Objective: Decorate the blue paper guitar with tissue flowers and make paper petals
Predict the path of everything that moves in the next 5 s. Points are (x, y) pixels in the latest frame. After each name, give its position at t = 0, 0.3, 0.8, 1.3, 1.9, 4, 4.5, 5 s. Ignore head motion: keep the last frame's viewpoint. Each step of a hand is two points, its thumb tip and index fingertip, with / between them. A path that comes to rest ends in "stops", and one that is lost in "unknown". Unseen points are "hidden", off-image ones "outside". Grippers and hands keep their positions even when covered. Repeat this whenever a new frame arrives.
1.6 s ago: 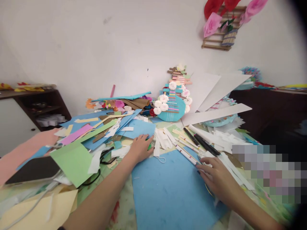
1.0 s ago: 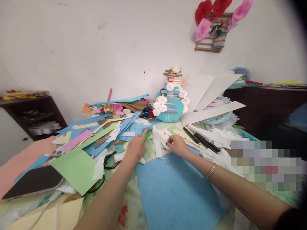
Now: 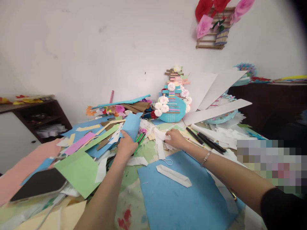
small blue paper sheet: (131, 125) (131, 124) (139, 124) (144, 130) (144, 125) (147, 132) stops
left hand: (135, 144)/(120, 130) (131, 143)/(120, 129) (137, 136)/(135, 123) (144, 140)/(151, 131) (146, 139)/(146, 130) (180, 171)/(181, 169) (180, 172)/(181, 170) (180, 170)/(182, 161)
right hand: (167, 140)/(167, 136) (165, 140)/(168, 139) (165, 138)/(167, 137) (171, 142)/(167, 133) (188, 139)/(184, 135) unknown

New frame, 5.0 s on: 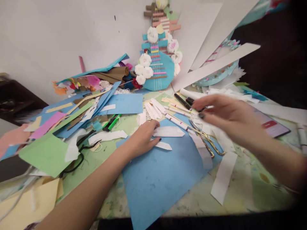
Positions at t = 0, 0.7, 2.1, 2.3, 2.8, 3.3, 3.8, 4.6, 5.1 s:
folded white tissue strip: (160, 145) (157, 144) (169, 133) (168, 133) (167, 131) (167, 131) (167, 131) (166, 130) (160, 119)
folded white tissue strip: (169, 132) (175, 118) (171, 130) (171, 130) (170, 127) (169, 128) (169, 127) (168, 127) (164, 131)
left hand: (159, 138)/(161, 129) (148, 142)/(148, 136) (157, 132)/(161, 129) (160, 130)/(161, 130) (160, 132)/(159, 126) (158, 132)/(159, 125) (157, 134)/(158, 125) (155, 130)/(159, 125) (148, 119)/(147, 116)
right hand: (192, 118)/(189, 111) (182, 119)/(182, 120) (184, 127)/(177, 126) (182, 129)/(177, 127) (180, 131)/(176, 124) (181, 131)/(177, 127) (181, 132)/(178, 128) (182, 131)/(179, 127) (176, 133)/(171, 130)

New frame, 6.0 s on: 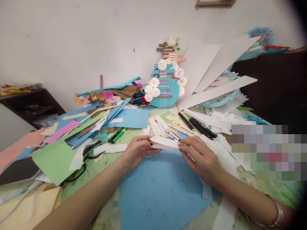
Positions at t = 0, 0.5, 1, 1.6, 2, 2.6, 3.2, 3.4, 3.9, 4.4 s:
folded white tissue strip: (162, 146) (168, 146) (171, 149) (171, 150) (172, 149) (172, 150) (171, 151) (172, 151) (172, 147) (170, 147)
folded white tissue strip: (166, 142) (170, 144) (172, 147) (172, 150) (173, 149) (172, 150) (172, 150) (172, 150) (172, 147) (171, 147)
left hand: (156, 144)/(158, 139) (159, 142)/(159, 138) (163, 149)/(166, 144) (166, 148)/(163, 148) (167, 151)/(162, 150) (165, 148)/(159, 147) (164, 150)/(163, 146) (164, 150)/(164, 147) (157, 148)/(164, 143) (157, 146)/(162, 145)
right hand: (184, 151)/(178, 149) (181, 150)/(178, 135) (181, 149)/(179, 146) (179, 151)/(177, 148) (183, 150)/(179, 145) (182, 148)/(186, 151) (180, 152)/(179, 148) (182, 151)/(181, 149) (188, 148)/(182, 143) (184, 151)/(180, 151)

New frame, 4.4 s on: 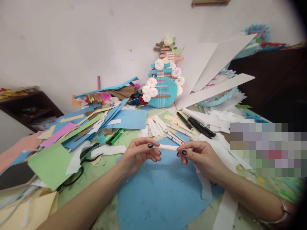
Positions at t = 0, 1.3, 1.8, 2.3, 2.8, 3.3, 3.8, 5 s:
folded white tissue strip: (168, 148) (171, 153) (169, 152) (169, 155) (166, 151) (160, 149) (145, 138) (122, 127)
folded white tissue strip: (168, 148) (171, 153) (169, 152) (169, 155) (166, 151) (160, 149) (145, 138) (122, 127)
left hand: (154, 147)/(159, 145) (169, 155)/(169, 159) (175, 158)/(174, 171) (170, 163)/(169, 175) (173, 153)/(180, 165) (164, 148)/(169, 146) (146, 136)/(151, 133) (126, 123)/(128, 125)
right hand: (182, 151)/(178, 151) (180, 157)/(174, 151) (179, 162)/(173, 162) (180, 163)/(176, 168) (179, 163)/(172, 164) (175, 168)/(164, 164) (174, 169)/(163, 166) (162, 120)/(159, 120)

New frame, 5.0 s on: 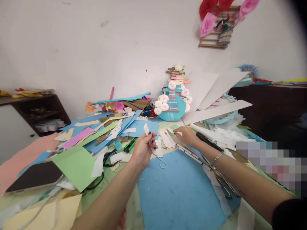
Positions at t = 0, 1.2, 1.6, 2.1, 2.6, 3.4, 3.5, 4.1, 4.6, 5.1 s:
folded white tissue strip: (150, 136) (156, 141) (154, 141) (161, 148) (165, 153) (166, 153) (167, 153) (172, 153) (171, 151) (165, 148)
folded white tissue strip: (150, 136) (156, 141) (154, 141) (161, 148) (165, 153) (166, 153) (167, 153) (172, 153) (171, 151) (165, 148)
white tissue petal strip: (169, 137) (171, 138) (170, 135) (177, 142) (176, 153) (179, 151) (180, 152) (182, 153) (183, 154) (185, 156)
left hand: (153, 133)/(155, 135) (166, 141)/(163, 143) (165, 139)/(159, 140) (173, 145)/(167, 142) (179, 150)/(174, 150) (179, 151)/(174, 150) (180, 151)/(177, 150) (184, 153)/(180, 153) (184, 152)/(180, 152) (178, 147)/(177, 145)
right hand: (176, 133)/(173, 133) (177, 136)/(175, 136) (176, 138)/(174, 139) (184, 147)/(185, 147) (181, 160)/(181, 159) (185, 159)/(186, 156) (185, 159)/(185, 157) (186, 161)/(188, 161) (188, 160)/(190, 159) (194, 159)/(192, 157)

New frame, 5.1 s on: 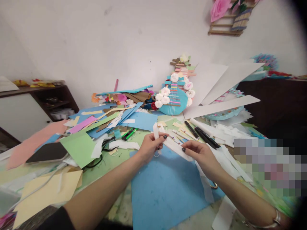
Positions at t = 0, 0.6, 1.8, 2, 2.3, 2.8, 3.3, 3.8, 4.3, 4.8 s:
folded white tissue strip: (156, 137) (155, 136) (157, 140) (158, 140) (159, 139) (158, 140) (157, 137) (169, 141) (167, 143) (178, 148)
folded white tissue strip: (156, 137) (155, 136) (157, 140) (158, 140) (159, 139) (158, 140) (157, 137) (169, 141) (167, 143) (178, 148)
white tissue petal strip: (175, 146) (180, 145) (178, 146) (178, 146) (179, 146) (179, 144) (175, 145) (173, 144) (169, 145) (181, 150)
left hand: (168, 137)/(169, 136) (169, 139)/(166, 139) (172, 144)/(169, 146) (171, 146)/(169, 146) (172, 145)/(168, 145) (167, 143)/(170, 142) (168, 137)/(169, 137) (176, 142)/(179, 139) (174, 144)/(177, 141) (175, 157)/(179, 156)
right hand: (183, 149)/(182, 148) (185, 148)/(185, 141) (187, 148)/(185, 141) (188, 145)/(186, 142) (189, 145)/(187, 144) (195, 147)/(189, 144) (182, 152)/(183, 154) (176, 154)/(173, 155) (172, 155)/(173, 157) (178, 153)/(179, 141)

